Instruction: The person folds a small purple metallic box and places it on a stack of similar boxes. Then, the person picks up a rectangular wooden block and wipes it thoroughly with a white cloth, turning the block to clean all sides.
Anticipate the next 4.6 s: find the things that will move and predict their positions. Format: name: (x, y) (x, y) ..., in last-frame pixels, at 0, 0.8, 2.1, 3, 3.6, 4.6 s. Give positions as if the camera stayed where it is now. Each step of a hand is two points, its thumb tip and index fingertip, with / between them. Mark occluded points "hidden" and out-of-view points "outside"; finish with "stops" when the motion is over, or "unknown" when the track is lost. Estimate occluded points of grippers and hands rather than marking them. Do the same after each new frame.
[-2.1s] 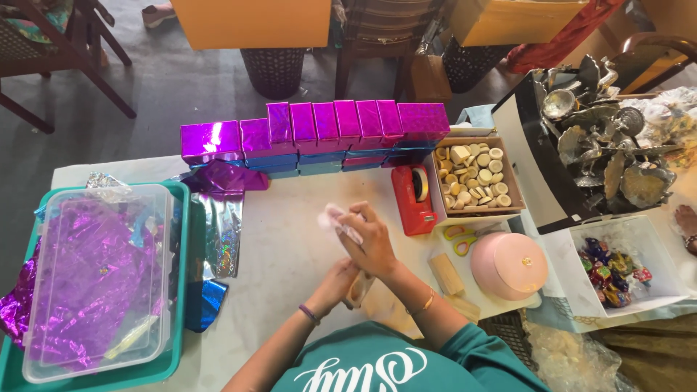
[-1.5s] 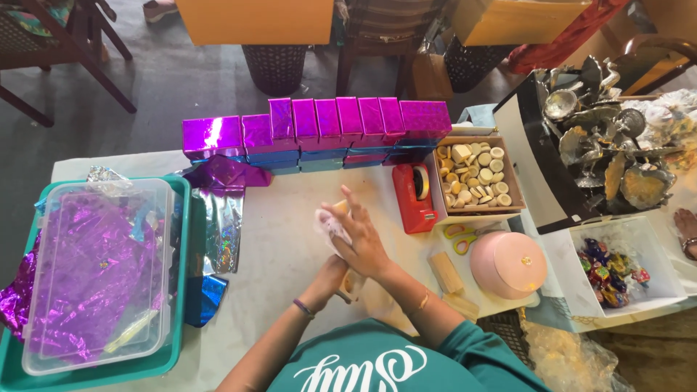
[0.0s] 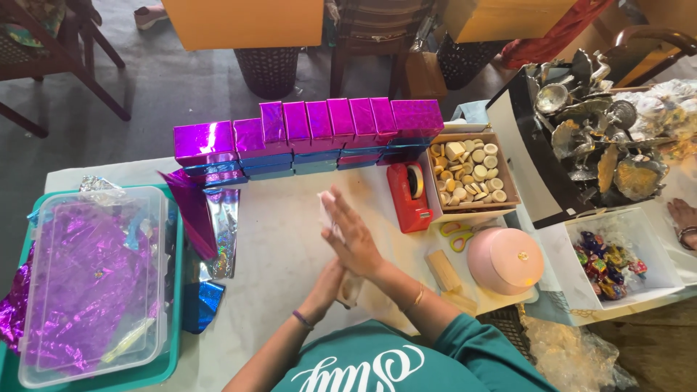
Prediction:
wooden block with swivel lid: (350, 285) (329, 246) (339, 261) (351, 264) (354, 266) (370, 276)
white cloth: (330, 218) (356, 236) (361, 242) (357, 242) (377, 239) (376, 256)
left hand: (343, 260)/(356, 254) (346, 256)/(329, 230) (356, 274)/(346, 254) (367, 276)/(355, 256) (369, 279)/(354, 261) (387, 287)/(372, 265)
right hand: (323, 232)/(326, 197) (348, 218)/(346, 224) (365, 221)/(365, 223) (363, 231)/(363, 234) (378, 219)/(377, 225) (381, 242)/(381, 247)

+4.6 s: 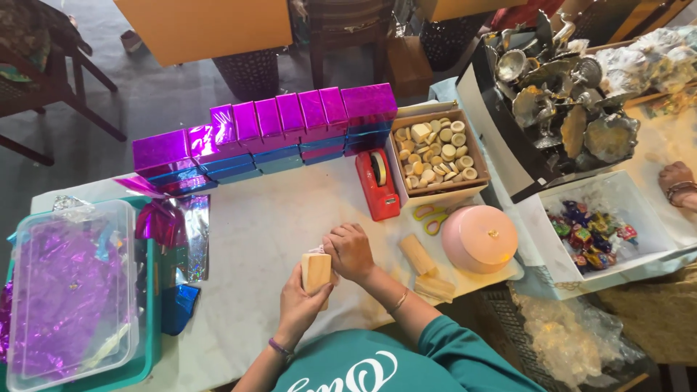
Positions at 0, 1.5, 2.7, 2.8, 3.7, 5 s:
wooden block with swivel lid: (316, 273) (296, 269) (302, 265) (299, 268) (306, 249) (298, 247)
white cloth: (322, 253) (321, 243) (315, 243) (340, 221) (304, 236) (319, 268)
left hand: (332, 283)/(318, 262) (303, 268)/(290, 246) (303, 276)/(297, 253) (301, 279)/(292, 258) (328, 249)/(306, 238) (317, 247)/(293, 231)
right hand: (325, 239)/(329, 244) (315, 262)/(299, 238) (324, 235)/(318, 229) (350, 217)/(345, 213) (312, 260)/(306, 249) (309, 275)/(305, 266)

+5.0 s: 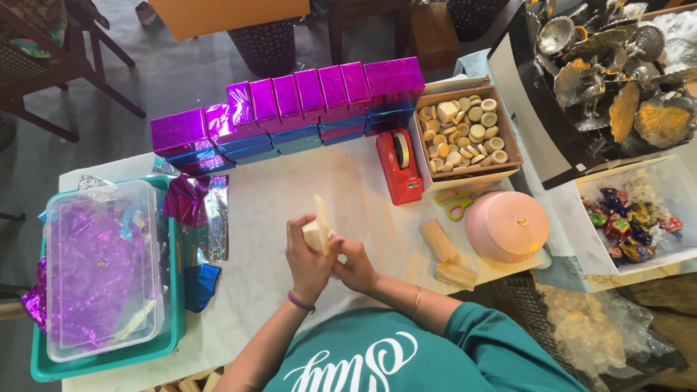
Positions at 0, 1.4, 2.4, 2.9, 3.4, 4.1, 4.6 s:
wooden block with swivel lid: (317, 234) (309, 243) (302, 246) (324, 251) (332, 254) (310, 236) (300, 232)
white cloth: (339, 255) (328, 260) (318, 229) (335, 208) (329, 200) (341, 198) (325, 217)
left hand: (336, 234)/(312, 217) (325, 237)/(302, 220) (281, 224)/(277, 215) (312, 225)/(313, 222) (324, 226)/(326, 219) (291, 210)/(295, 206) (281, 204)/(284, 201)
right hand: (328, 262)/(324, 252) (321, 245)/(314, 239) (320, 237)/(309, 215) (332, 215)/(324, 192) (338, 197)/(323, 178) (349, 204)/(343, 192) (331, 235)/(320, 238)

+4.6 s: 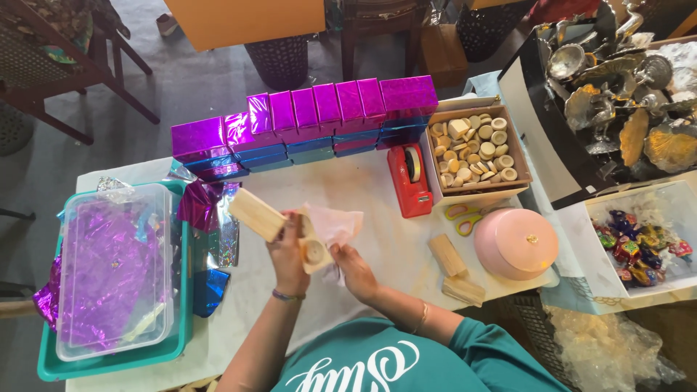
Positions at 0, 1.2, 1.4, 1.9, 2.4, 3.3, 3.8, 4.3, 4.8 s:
wooden block with swivel lid: (308, 243) (322, 258) (336, 264) (327, 259) (332, 262) (308, 251) (320, 255) (324, 249) (341, 233)
white cloth: (332, 229) (319, 233) (333, 221) (336, 247) (331, 240) (331, 279) (334, 256) (337, 250) (369, 241)
left hand: (290, 215)/(294, 212) (300, 226)/(303, 222) (321, 240)/(323, 235) (304, 233)/(310, 229) (315, 241)/(316, 234) (293, 231)/(297, 223) (304, 230)/(309, 225) (303, 227)/(306, 219) (345, 245)/(321, 215)
right hand: (337, 247)/(326, 250) (334, 238)/(320, 216) (344, 222)/(333, 208) (355, 238)/(326, 219) (328, 234)/(316, 207) (327, 250)/(315, 230) (332, 240)/(320, 224) (337, 232)/(323, 221) (354, 202)/(350, 218)

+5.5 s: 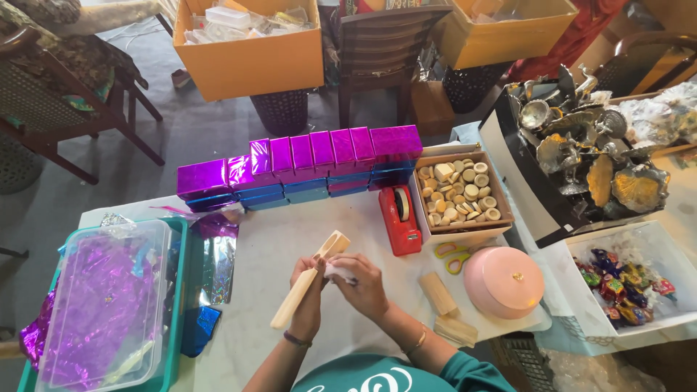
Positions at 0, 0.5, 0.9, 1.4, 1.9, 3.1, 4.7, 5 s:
wooden block with swivel lid: (328, 250) (339, 255) (340, 261) (338, 258) (338, 267) (338, 254) (339, 293) (357, 263)
white cloth: (339, 272) (346, 265) (361, 254) (361, 245) (357, 237) (325, 266) (354, 290) (364, 273)
left hand: (319, 260)/(321, 267) (332, 266)/(332, 274) (342, 271)/(335, 276) (333, 266)/(333, 277) (320, 259)/(337, 261) (321, 268)/(334, 249) (326, 280)/(344, 297) (343, 281)/(363, 286)
right hand: (331, 273)/(333, 262) (344, 277)/(340, 264) (355, 258)/(358, 249) (357, 247)/(360, 240) (348, 247)/(346, 237) (332, 288)/(317, 263) (349, 290)/(347, 269) (364, 264)/(360, 252)

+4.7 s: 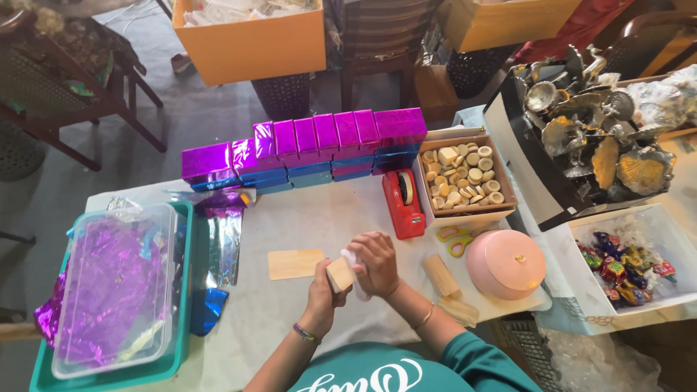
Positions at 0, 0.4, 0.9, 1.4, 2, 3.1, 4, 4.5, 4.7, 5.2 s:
wooden block with swivel lid: (340, 273) (357, 243) (336, 252) (333, 255) (319, 242) (301, 260) (303, 259) (307, 247) (286, 244) (293, 242)
white cloth: (355, 268) (365, 253) (344, 262) (341, 266) (328, 249) (310, 260) (317, 256) (343, 219) (288, 243) (293, 240)
left hand: (327, 260)/(344, 276) (343, 260)/(364, 265) unknown
right hand: (350, 267)/(348, 248) (365, 243)/(361, 232) (346, 241)/(343, 238) (341, 245)/(337, 244) (329, 238)/(332, 228) (305, 279)/(308, 241) (307, 271)/(310, 240) (348, 223)/(350, 214) (293, 262)/(285, 243) (296, 260)/(288, 247)

